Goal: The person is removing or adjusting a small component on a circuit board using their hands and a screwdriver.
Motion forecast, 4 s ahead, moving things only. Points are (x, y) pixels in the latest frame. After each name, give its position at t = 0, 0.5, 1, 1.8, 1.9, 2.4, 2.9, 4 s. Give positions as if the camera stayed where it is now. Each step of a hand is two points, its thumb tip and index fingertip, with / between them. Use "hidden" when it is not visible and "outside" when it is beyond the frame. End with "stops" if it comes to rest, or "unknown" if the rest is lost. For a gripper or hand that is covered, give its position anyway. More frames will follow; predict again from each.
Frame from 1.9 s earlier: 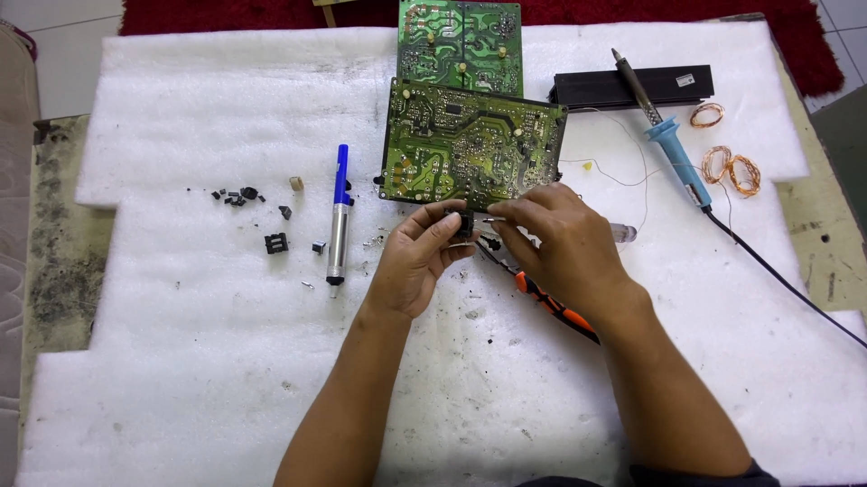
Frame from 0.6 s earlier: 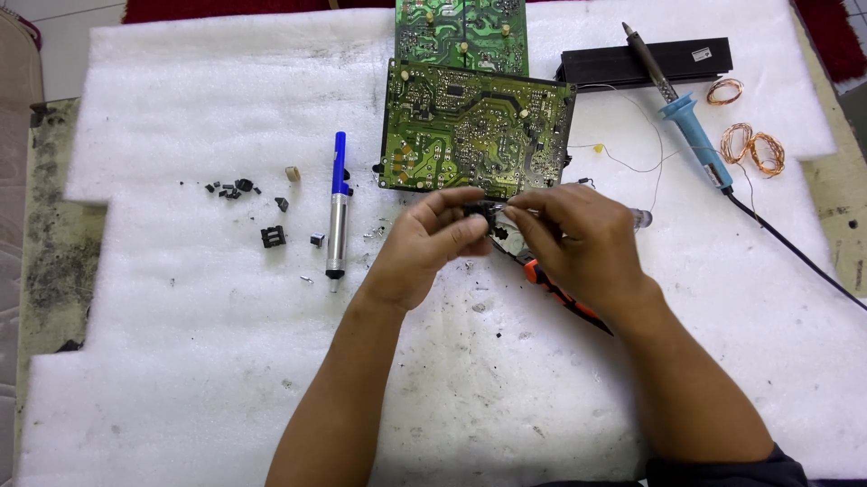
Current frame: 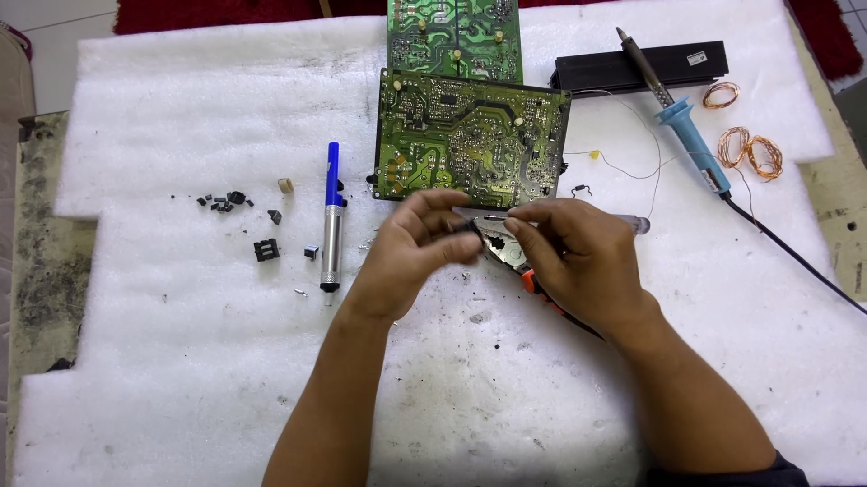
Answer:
small black transformer bobbin: (466, 227) (447, 217) (469, 221) (464, 222) (449, 214) (457, 224) (463, 224) (461, 241)
left hand: (476, 243)/(467, 205) (435, 199)/(443, 190) (458, 213)/(455, 200) (468, 230)/(465, 194) (451, 213)/(450, 187) (451, 215)/(462, 203) (465, 217)/(464, 202) (460, 210)/(488, 206)
right hand: (512, 219)/(510, 211) (487, 275)/(485, 254) (500, 240)/(515, 203) (481, 251)/(487, 247) (479, 259)/(481, 254) (514, 226)/(512, 218) (492, 236)/(499, 196) (482, 259)/(479, 253)

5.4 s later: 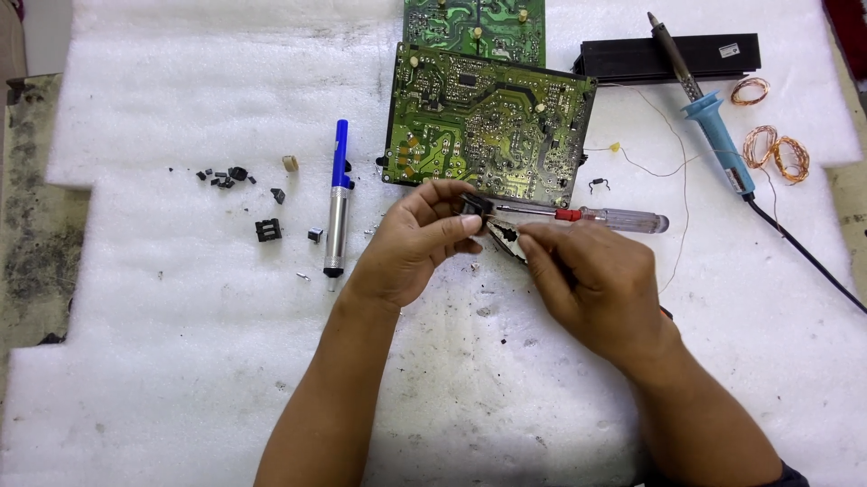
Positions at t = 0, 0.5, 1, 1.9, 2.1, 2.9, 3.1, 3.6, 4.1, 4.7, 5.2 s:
small black transformer bobbin: (475, 208) (448, 203) (472, 226) (490, 239) (461, 195) (489, 237) (487, 234) (477, 203) (478, 212) (471, 199) (467, 211)
long loose strand of thin copper wire: (683, 165) (678, 171) (641, 167) (690, 181) (691, 184) (690, 171) (675, 171) (691, 174) (690, 175) (699, 171) (698, 170)
left hand: (473, 220)/(475, 189) (446, 193)/(445, 170) (491, 242)/(491, 220) (497, 257)/(506, 214) (458, 193)/(461, 184) (498, 234)/(498, 220) (504, 242)/(500, 225) (466, 193)/(473, 189) (476, 210)/(484, 201) (463, 192)/(465, 190) (461, 191)/(475, 190)
right hand: (522, 239)/(521, 232) (490, 294)/(480, 292) (591, 181)/(584, 164) (532, 219)/(533, 212) (531, 226)/(523, 218) (579, 187)/(572, 178) (551, 225)/(533, 181) (491, 259)/(492, 259) (536, 217)/(532, 215) (496, 264)/(494, 266) (504, 264)/(503, 268)

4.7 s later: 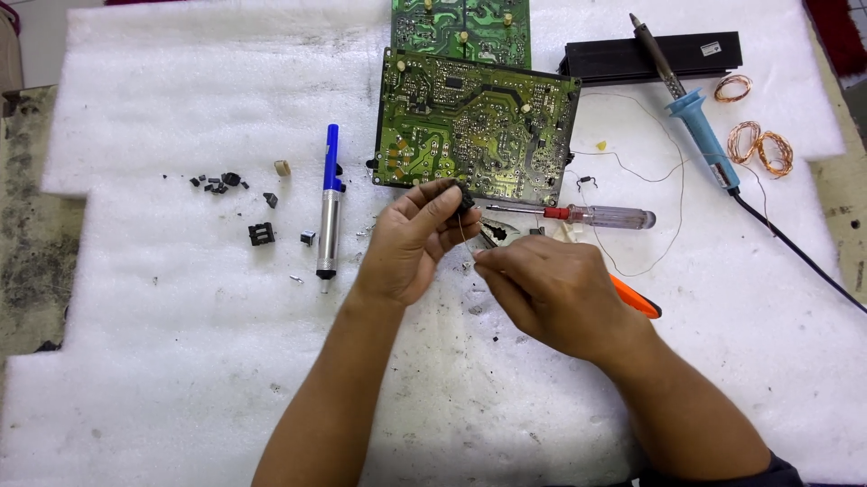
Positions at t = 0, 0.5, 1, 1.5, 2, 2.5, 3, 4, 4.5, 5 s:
small black transformer bobbin: (461, 199) (457, 210) (424, 191) (477, 222) (474, 225) (466, 239) (452, 199) (445, 205) (439, 183) (472, 200)
long loose strand of thin copper wire: (679, 166) (678, 165) (674, 166) (656, 159) (677, 163) stops
left hand: (453, 192)/(455, 190) (451, 191)/(465, 190) (409, 172)/(423, 173) (481, 215)/(484, 195) (475, 213)/(478, 200) (473, 247)/(478, 209) (437, 187)/(445, 183) (438, 185)/(440, 178) (429, 192)/(433, 174) (477, 216)/(478, 173)
right hand: (485, 262)/(483, 264) (493, 261)/(492, 265) (477, 281)/(483, 283) (501, 255)/(498, 218) (493, 261)/(495, 259) (527, 235)/(528, 232) (487, 289)/(491, 287) (479, 272)/(474, 272) (538, 227)/(537, 218) (494, 246)/(508, 188)

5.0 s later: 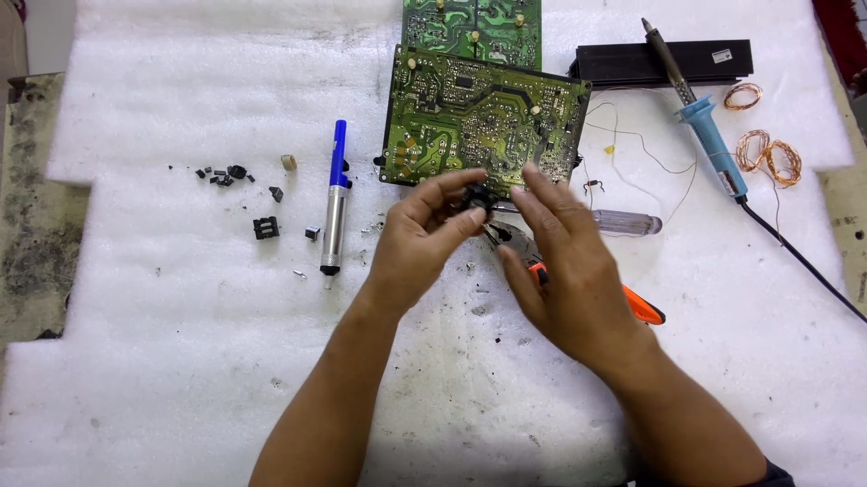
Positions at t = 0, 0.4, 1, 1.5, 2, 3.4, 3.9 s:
small black transformer bobbin: (477, 202) (483, 221) (490, 243) (456, 193) (479, 220) (456, 191) (475, 221)
left hand: (481, 218)/(484, 174) (495, 235)/(478, 211) (498, 246)/(506, 217) (443, 183)/(451, 182) (490, 229)/(485, 199) (446, 181)/(448, 166) (487, 234)/(484, 200)
right hand: (499, 248)/(515, 190) (502, 244)/(507, 238) (523, 231)/(524, 228) (485, 264)/(478, 264) (494, 240)/(503, 219) (519, 236)/(520, 233) (501, 238)/(503, 230)

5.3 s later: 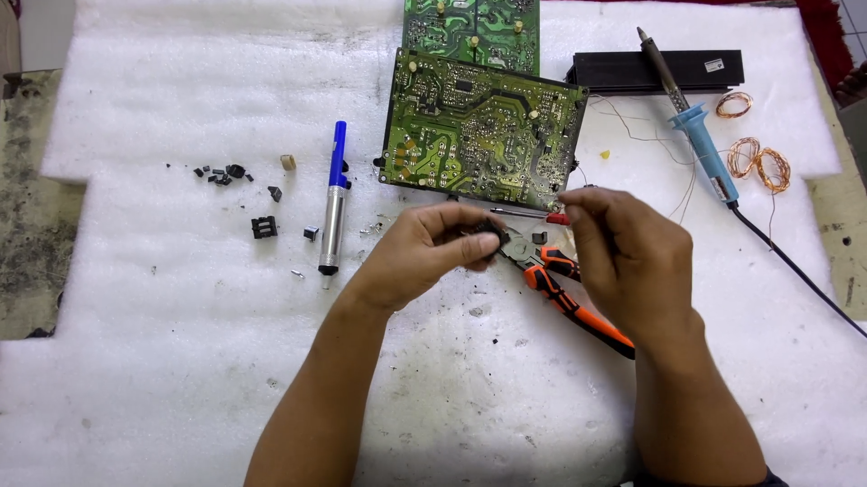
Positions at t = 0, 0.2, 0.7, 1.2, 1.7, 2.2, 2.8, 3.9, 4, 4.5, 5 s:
small black transformer bobbin: (489, 237) (444, 179) (487, 223) (489, 223) (471, 207) (449, 186) (489, 213) (488, 231) (484, 228) (463, 211) (459, 247)
long loose strand of thin copper wire: (676, 164) (675, 165) (692, 185) (684, 168) (684, 164) (683, 169) (690, 171) (683, 164) stops
left hand: (495, 244)/(499, 227) (432, 177)/(437, 172) (496, 239)/(497, 207) (479, 217)/(491, 199) (457, 197)/(456, 182) (437, 183)/(439, 174) (490, 212)/(483, 192) (501, 246)/(503, 220) (501, 245)/(499, 219) (458, 195)/(461, 187) (411, 168)/(437, 170)
right hand: (578, 207)/(567, 203) (550, 213)/(543, 211) (504, 242)/(502, 202) (512, 238)/(513, 230) (503, 255)/(503, 249) (507, 248)/(502, 242) (503, 235)/(509, 200) (538, 210)/(538, 203) (539, 211)/(532, 202) (486, 263)/(474, 256) (489, 255)/(480, 246)

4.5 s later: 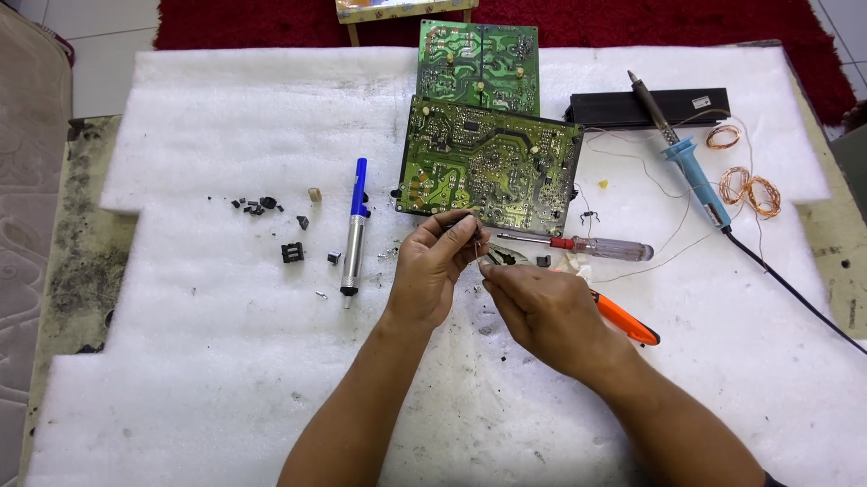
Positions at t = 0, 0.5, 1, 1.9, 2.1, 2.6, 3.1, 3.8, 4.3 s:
small black transformer bobbin: (473, 235) (469, 268) (493, 259) (485, 233) (489, 232) (489, 238) (494, 240) stops
left hand: (468, 220)/(471, 213) (426, 197)/(449, 198) (479, 229)/(511, 227) (482, 236)/(495, 210) (496, 251)/(492, 219) (497, 248)/(497, 220) (499, 252)/(498, 221) (498, 250)/(497, 229) (508, 254)/(501, 224)
right hand: (494, 283)/(483, 276) (497, 275)/(488, 267) (555, 230)/(535, 227) (572, 240)/(550, 240) (602, 211)/(585, 209) (528, 280)/(525, 250) (518, 255)/(515, 228) (532, 235)/(532, 228) (532, 233)/(532, 229)

